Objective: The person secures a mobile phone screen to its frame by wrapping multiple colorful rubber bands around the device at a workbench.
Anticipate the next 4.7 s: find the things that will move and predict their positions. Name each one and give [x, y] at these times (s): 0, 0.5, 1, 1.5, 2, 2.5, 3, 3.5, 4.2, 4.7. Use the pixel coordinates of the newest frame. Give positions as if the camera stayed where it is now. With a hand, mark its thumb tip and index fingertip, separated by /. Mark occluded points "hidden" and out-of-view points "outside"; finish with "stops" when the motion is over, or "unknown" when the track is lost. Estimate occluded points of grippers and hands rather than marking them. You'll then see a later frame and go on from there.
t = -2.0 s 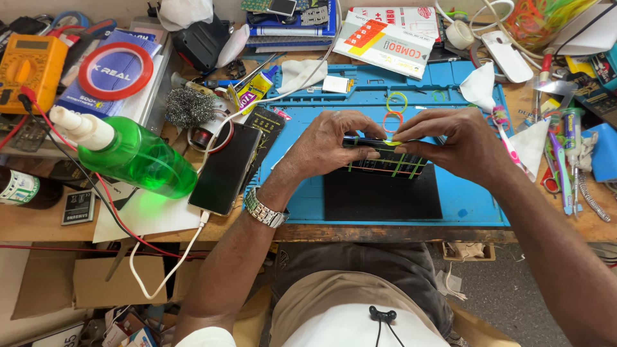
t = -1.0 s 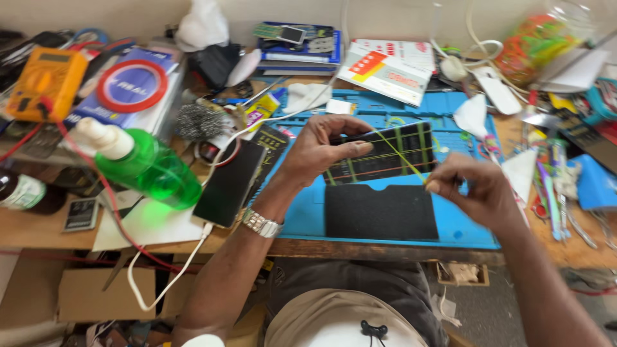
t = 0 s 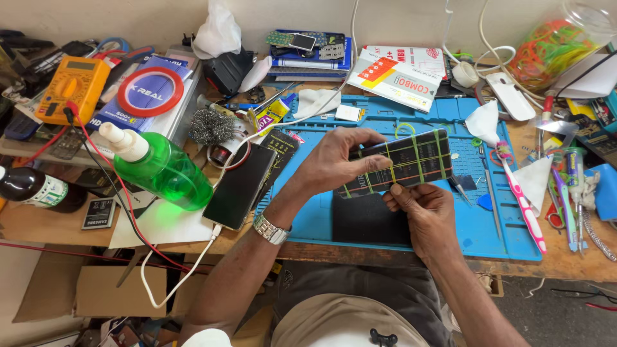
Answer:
black smartphone wrapped in rubber bands: [393, 164] [360, 124] [382, 142] [418, 233] [381, 179] [389, 189] [348, 170] [366, 178] [379, 203] [377, 196]
yellow rubber band: [390, 166] [399, 196] [442, 225] [406, 233] [389, 229] [383, 193] [408, 228] [429, 234] [385, 228] [387, 241]
left hand: [391, 164]/[392, 150] [352, 133]/[356, 124] [367, 163]/[368, 145] [389, 251]/[388, 230] [369, 189]/[369, 177] [386, 193]/[382, 183] [352, 179]/[353, 153] [373, 197]/[369, 160] [377, 224]/[387, 199] [372, 215]/[381, 184]
right hand: [397, 191]/[394, 191] [435, 260]/[440, 263] [575, 317]/[534, 294] [413, 294]/[388, 236] [410, 296]/[410, 274] [398, 208]/[391, 214] [464, 293]/[469, 282] [545, 253]/[483, 243] [421, 299]/[410, 277] [464, 300]/[444, 303]

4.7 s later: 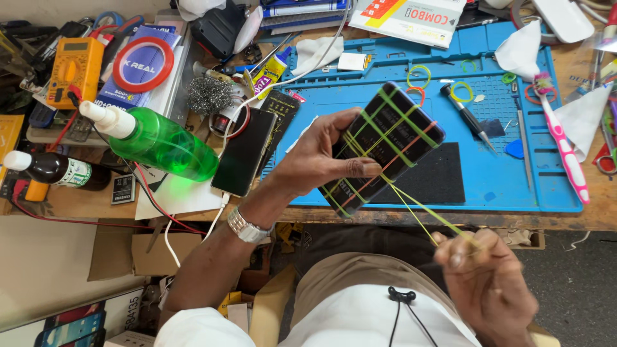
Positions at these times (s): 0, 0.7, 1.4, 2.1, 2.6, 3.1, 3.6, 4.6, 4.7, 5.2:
black smartphone wrapped in rubber bands: [382, 149] [431, 205] [391, 174] [394, 172] [404, 177] [406, 181] [406, 184] [398, 99] [398, 95] [392, 99]
yellow rubber band: [405, 198] [397, 184] [390, 170] [394, 168] [403, 175] [409, 177] [410, 180] [399, 112] [398, 108] [393, 111]
left hand: [375, 172]/[389, 134] [405, 209]/[404, 193] [392, 181]/[396, 150] [396, 179]/[399, 143] [395, 178]/[383, 150] [377, 162]/[386, 158] [384, 162]/[389, 161] [365, 44]/[382, 35] [362, 51]/[383, 45] [359, 54]/[379, 49]
right hand: [495, 261]/[471, 264] [421, 224]/[404, 212] [422, 193]/[431, 185] [425, 182]/[432, 177] [451, 156]/[443, 137] [459, 156]/[451, 136] [458, 156]/[453, 137] [418, 123]/[433, 79] [417, 115]/[435, 71] [412, 119]/[422, 83]

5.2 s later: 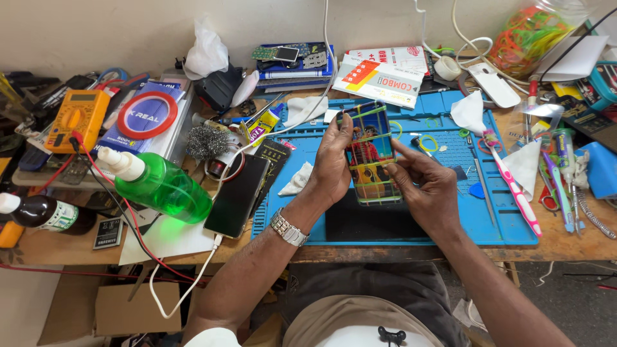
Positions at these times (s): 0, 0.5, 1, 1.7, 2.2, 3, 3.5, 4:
black smartphone wrapped in rubber bands: [372, 153] [356, 131] [355, 105] [344, 127] stops
yellow rubber band: [373, 163] [358, 139] [358, 116] [348, 141] [350, 140] [346, 137] stops
left hand: [344, 117]/[359, 114] [310, 104]/[377, 104] [315, 79]/[376, 82] [314, 103]/[351, 97] [305, 99]/[352, 93] [296, 97]/[362, 83] [297, 98]/[361, 85] [298, 100]/[353, 92]
right hand: [389, 170]/[395, 141] [424, 99]/[427, 88] [417, 93]/[430, 73] [415, 99]/[432, 76] [416, 100]/[432, 76] [411, 108]/[425, 81] [411, 109]/[424, 80] [385, 128]/[385, 110]

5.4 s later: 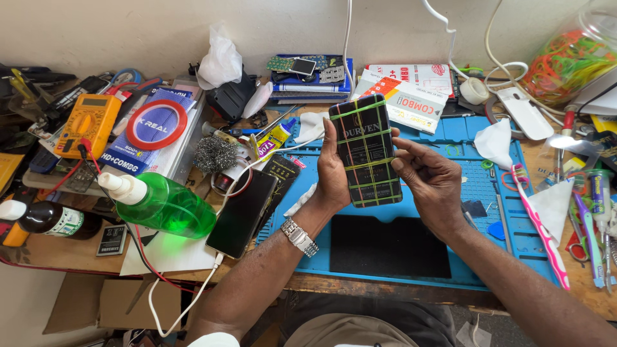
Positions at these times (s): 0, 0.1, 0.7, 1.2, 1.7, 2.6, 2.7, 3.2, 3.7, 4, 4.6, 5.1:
black smartphone wrapped in rubber bands: [366, 151] [364, 151] [366, 150] [367, 151] [367, 150] [372, 148] [374, 150] [372, 157] [373, 161] stops
yellow rubber band: [368, 163] [366, 162] [368, 162] [369, 162] [369, 161] [374, 159] [375, 160] [374, 169] [375, 172] stops
left hand: [322, 120]/[381, 117] [323, 121]/[383, 118] [325, 120]/[380, 118] [326, 119]/[386, 120] [328, 118]/[384, 117] [338, 112]/[371, 116] [344, 115]/[371, 118] [366, 123]/[377, 119] [369, 125]/[378, 124] stops
right hand: [393, 165]/[393, 141] [393, 165]/[393, 140] [394, 164]/[397, 141] [395, 164]/[397, 140] [396, 163]/[397, 138] [408, 147]/[395, 145] [406, 148]/[396, 147] [400, 157]/[393, 157] [401, 160]/[394, 162] stops

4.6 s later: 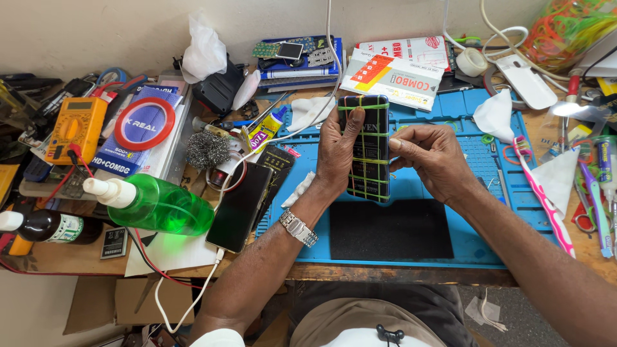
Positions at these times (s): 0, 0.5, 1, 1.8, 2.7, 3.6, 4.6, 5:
black smartphone wrapped in rubber bands: [365, 149] [366, 150] [361, 135] [382, 97] [368, 131] [363, 148] [357, 154] [354, 148]
yellow rubber band: [368, 161] [369, 161] [364, 147] [383, 110] [372, 142] [367, 161] [362, 165] [360, 160]
left hand: [358, 112]/[368, 106] [360, 113]/[369, 107] [333, 98]/[354, 98] [380, 132]/[382, 112] [310, 94]/[352, 88] [347, 105]/[354, 101] [290, 100]/[364, 99] [275, 99]/[355, 89]
right hand: [393, 144]/[386, 148] [394, 143]/[387, 148] [389, 143]/[382, 128] [399, 144]/[396, 125] [390, 143]/[392, 111] [382, 151]/[383, 122] [379, 149]/[384, 126] [373, 158]/[365, 148]

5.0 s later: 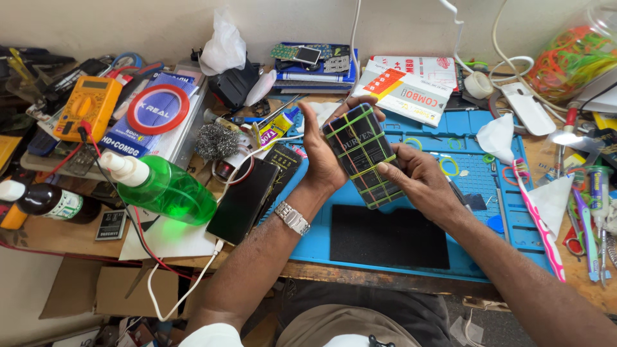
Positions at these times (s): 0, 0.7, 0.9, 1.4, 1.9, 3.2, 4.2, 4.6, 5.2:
black smartphone wrapped in rubber bands: [364, 156] [362, 147] [363, 147] [387, 152] [399, 145] [401, 159] [520, 94] [500, 108] [390, 182]
yellow rubber band: [369, 169] [367, 159] [367, 158] [389, 165] hidden [406, 172] [511, 106] [494, 119] [388, 185]
left hand: [294, 101]/[371, 100] [304, 113]/[378, 121] [304, 111]/[380, 119] [342, 110]/[378, 110] [399, 151]/[401, 137] [397, 147]/[401, 116] [400, 143]/[400, 111] [388, 128]/[383, 97] [362, 105]/[353, 81]
right hand: [381, 168]/[373, 158] [417, 140]/[403, 144] [415, 141]/[402, 142] [399, 153]/[399, 145] [408, 152]/[415, 138] [420, 143]/[382, 163] [576, 90]/[495, 72] [559, 93]/[474, 84] [402, 178]/[405, 182]

